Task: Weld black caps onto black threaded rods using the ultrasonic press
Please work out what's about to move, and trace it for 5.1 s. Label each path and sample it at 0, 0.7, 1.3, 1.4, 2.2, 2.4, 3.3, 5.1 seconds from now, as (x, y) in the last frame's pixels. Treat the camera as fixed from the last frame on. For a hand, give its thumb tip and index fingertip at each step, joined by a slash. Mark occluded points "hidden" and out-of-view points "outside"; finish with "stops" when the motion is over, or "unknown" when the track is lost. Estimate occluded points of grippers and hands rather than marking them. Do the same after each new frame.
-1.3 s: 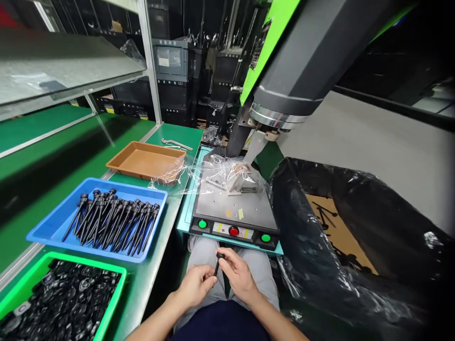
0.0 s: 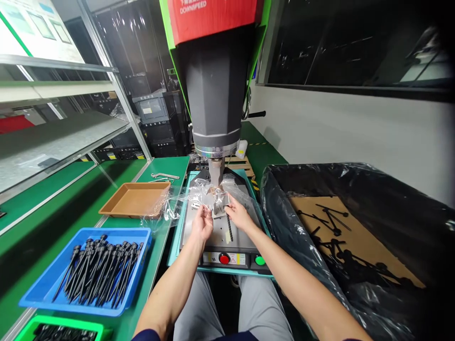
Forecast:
black threaded rod with round head: (228, 218) (219, 190) (217, 195) stops
left hand: (204, 204)/(205, 205) (206, 197)/(207, 198) (207, 198)/(207, 199) (209, 199)/(209, 200) (214, 204)/(214, 206) (214, 205)/(213, 207) (210, 209)/(210, 210) (189, 232)/(185, 225)
right hand: (226, 207)/(223, 196) (217, 191)/(215, 188) (219, 190)/(217, 187) (223, 190)/(221, 184) (255, 184)/(247, 185) (252, 186)/(249, 183) (250, 197)/(244, 200) (265, 258)/(270, 248)

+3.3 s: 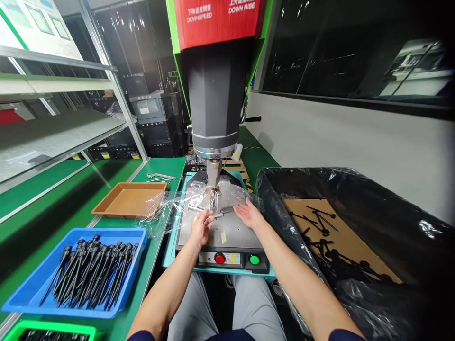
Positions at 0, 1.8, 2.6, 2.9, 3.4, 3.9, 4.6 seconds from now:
black threaded rod with round head: (215, 199) (215, 199) (212, 201) (211, 197) (214, 219) (212, 240) (214, 250)
left hand: (207, 209)/(207, 211) (185, 233)/(181, 226) (182, 210)/(184, 210) (182, 207)/(183, 206) (181, 217)/(182, 216) (213, 252)/(212, 242) (219, 266)/(221, 267)
right hand: (246, 198)/(240, 201) (259, 258)/(264, 248) (218, 202)/(219, 196) (212, 192)/(213, 190) (219, 218)/(219, 210) (215, 241)/(215, 230) (212, 253)/(214, 234)

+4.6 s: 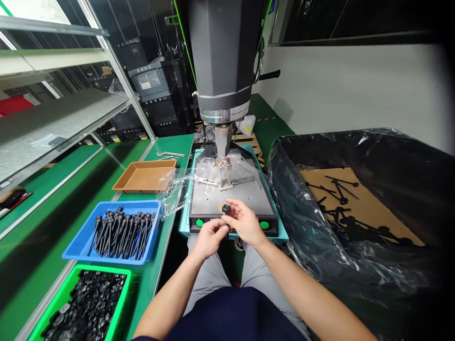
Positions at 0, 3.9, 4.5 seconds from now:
black threaded rod with round head: (225, 213) (269, 252) (211, 251)
small black cap: hidden (193, 240) (202, 249)
left hand: (230, 227)/(232, 228) (192, 246)/(190, 238) (205, 256)/(205, 248)
right hand: (224, 217)/(225, 201) (251, 256)/(250, 243) (212, 255)/(208, 252)

